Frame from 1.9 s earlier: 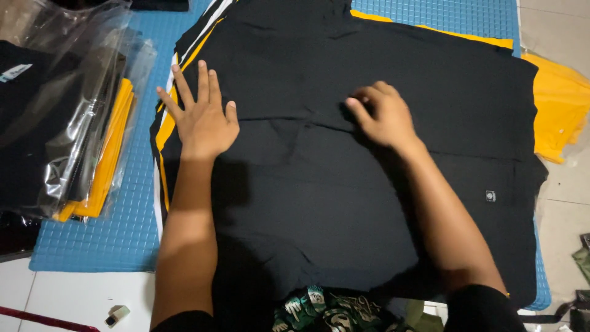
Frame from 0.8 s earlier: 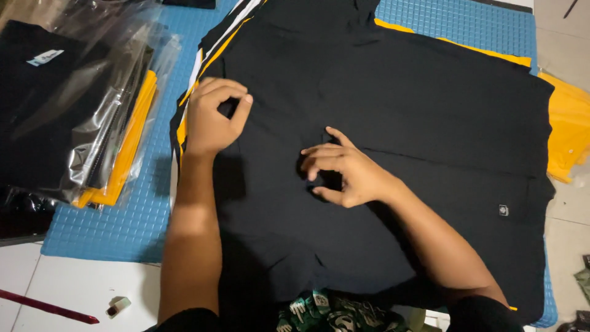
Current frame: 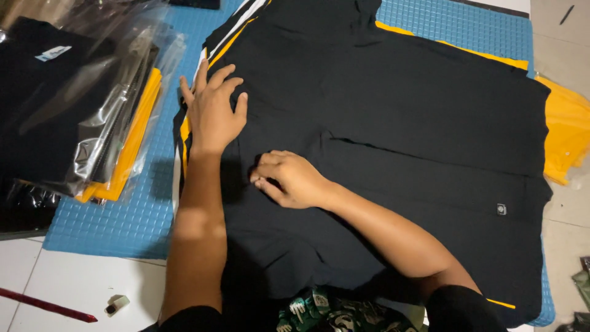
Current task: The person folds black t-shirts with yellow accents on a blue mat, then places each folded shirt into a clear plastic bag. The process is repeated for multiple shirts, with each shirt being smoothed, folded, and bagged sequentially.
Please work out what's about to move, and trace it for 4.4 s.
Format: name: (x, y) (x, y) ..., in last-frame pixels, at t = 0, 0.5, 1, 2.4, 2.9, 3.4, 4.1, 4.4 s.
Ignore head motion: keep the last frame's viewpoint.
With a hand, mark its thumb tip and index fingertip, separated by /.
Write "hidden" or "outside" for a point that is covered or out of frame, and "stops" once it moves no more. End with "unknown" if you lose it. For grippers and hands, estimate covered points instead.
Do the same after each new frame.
black t-shirt with white neck label: (392, 152) (392, 152) (404, 152) (394, 156) (392, 154) (386, 148) (391, 146) (393, 146)
left hand: (243, 94)/(243, 82) (332, 143)/(336, 136) (328, 116)/(325, 101) (272, 108)/(270, 95) (271, 107)/(264, 87) (270, 98)/(286, 105) (253, 77)/(257, 88) (258, 90)/(249, 78)
right hand: (255, 185)/(252, 184) (363, 129)/(369, 107) (488, 134)/(506, 118) (274, 200)/(265, 181) (297, 176)/(301, 175) (292, 117)/(290, 122) (308, 85)/(307, 86) (308, 98)/(329, 73)

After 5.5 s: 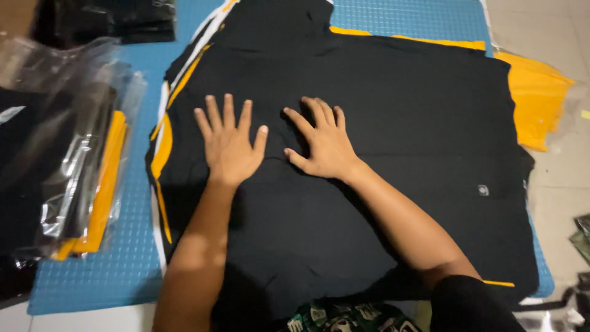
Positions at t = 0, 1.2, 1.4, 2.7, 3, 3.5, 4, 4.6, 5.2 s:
black t-shirt with white neck label: (373, 155) (371, 152) (372, 152) (374, 157) (373, 156) (357, 156) (358, 158) (370, 153) (374, 154)
left hand: (264, 129)/(250, 99) (310, 148)/(316, 149) (307, 146)/(315, 146) (363, 143)/(353, 112) (361, 163)/(347, 129) (363, 176)/(348, 142) (363, 177)/(348, 143) (317, 160)/(326, 147) (296, 150)/(314, 147)
right hand: (287, 154)/(288, 112) (504, 151)/(504, 142) (513, 147)/(505, 145) (463, 105)/(470, 85) (481, 105)/(482, 91) (491, 116)/(501, 122) (506, 124)/(506, 128) (504, 158)/(507, 149) (520, 162)/(515, 155)

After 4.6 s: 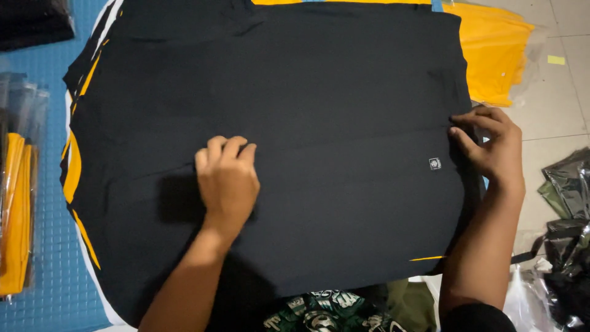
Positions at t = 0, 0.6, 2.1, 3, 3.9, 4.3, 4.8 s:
black t-shirt with white neck label: (309, 143) (312, 144) (308, 142) (311, 146) (241, 150) (239, 150) (235, 150)
left hand: (248, 160)/(255, 145) (219, 154)/(239, 147) (301, 179)/(287, 143) (294, 191)/(281, 154) (279, 131)/(272, 124) (259, 136)/(249, 121) (266, 141)/(248, 108)
right hand: (452, 129)/(455, 118) (469, 131)/(462, 124) (439, 83)/(442, 74) (452, 104)/(455, 95) (271, 152)/(261, 111) (294, 131)/(293, 106) (279, 154)/(279, 110)

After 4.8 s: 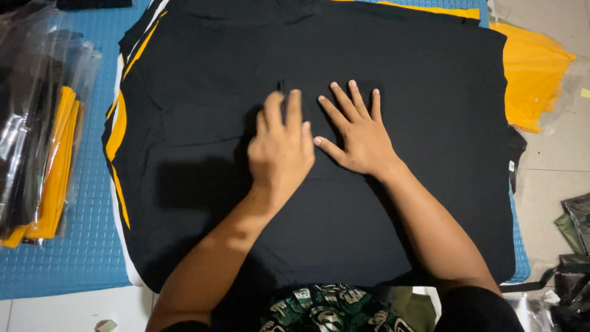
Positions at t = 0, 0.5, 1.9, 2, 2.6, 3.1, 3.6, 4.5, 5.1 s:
black t-shirt with white neck label: (275, 132) (277, 132) (274, 133) (274, 133) (284, 134) (294, 136) (351, 138) (353, 136) (361, 135)
left hand: (307, 127)/(297, 93) (335, 123)/(319, 93) (287, 183)/(299, 169) (283, 183)/(295, 179) (240, 148)/(231, 127) (222, 141)/(216, 131) (221, 129)/(214, 117) (238, 87)/(241, 60) (297, 126)/(268, 81)
right hand: (315, 142)/(321, 100) (332, 121)/(354, 83) (352, 159)/(378, 118) (356, 168)/(393, 119) (376, 113)/(387, 117) (398, 112)/(407, 115) (475, 122)/(484, 129) (473, 125)/(482, 126) (472, 123)/(480, 124)

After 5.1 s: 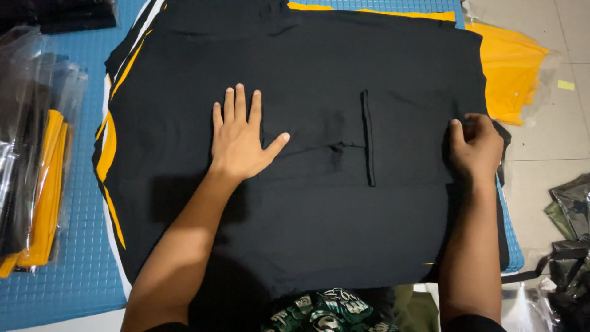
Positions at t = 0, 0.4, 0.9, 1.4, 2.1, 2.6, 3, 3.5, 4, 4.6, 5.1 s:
black t-shirt with white neck label: (350, 138) (353, 137) (298, 133) (279, 135) (282, 137) (288, 138) (290, 141) stops
left hand: (286, 134)/(255, 91) (266, 110)/(254, 81) (264, 114)/(286, 101) (251, 118)/(254, 122) (270, 127)/(264, 93) (272, 127)/(256, 95) (275, 131)/(259, 94) (288, 147)/(280, 108) (322, 182)/(313, 124) (258, 118)/(249, 88) (252, 111)/(243, 84)
right hand: (456, 120)/(464, 120) (474, 119)/(469, 112) (338, 100)/(337, 78) (283, 126)/(288, 101) (268, 153)/(278, 102) (329, 114)/(336, 88) (318, 192)/(323, 172) (330, 185)/(337, 191) (313, 145)/(315, 109) (314, 183)/(334, 111) (340, 144)/(362, 114)

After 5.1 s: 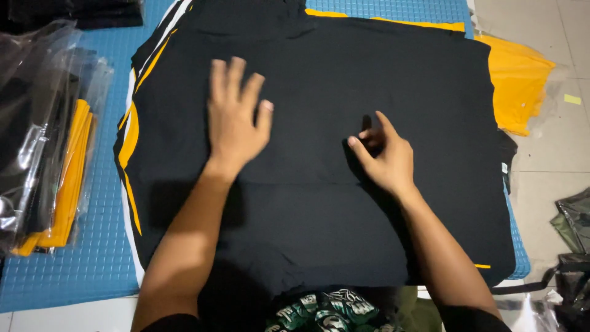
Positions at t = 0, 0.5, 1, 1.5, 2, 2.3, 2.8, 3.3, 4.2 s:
black t-shirt with white neck label: (306, 136) (310, 137) (338, 138) (369, 116) (346, 122) (345, 123) (348, 124) stops
left hand: (268, 106)/(261, 80) (326, 175)/(320, 119) (334, 174)/(366, 136) (335, 89)/(340, 89) (320, 89)/(299, 73) (312, 91)/(302, 69) (332, 119)/(331, 101) (336, 124)/(332, 104) (327, 141)/(319, 113)
right hand: (350, 141)/(372, 114) (349, 125)/(359, 135) (405, 123)/(394, 115) (408, 126)/(399, 114) (390, 124)/(393, 120) (380, 132)/(396, 126) (359, 148)/(366, 153) (352, 154)/(357, 156) (408, 155)/(407, 150)

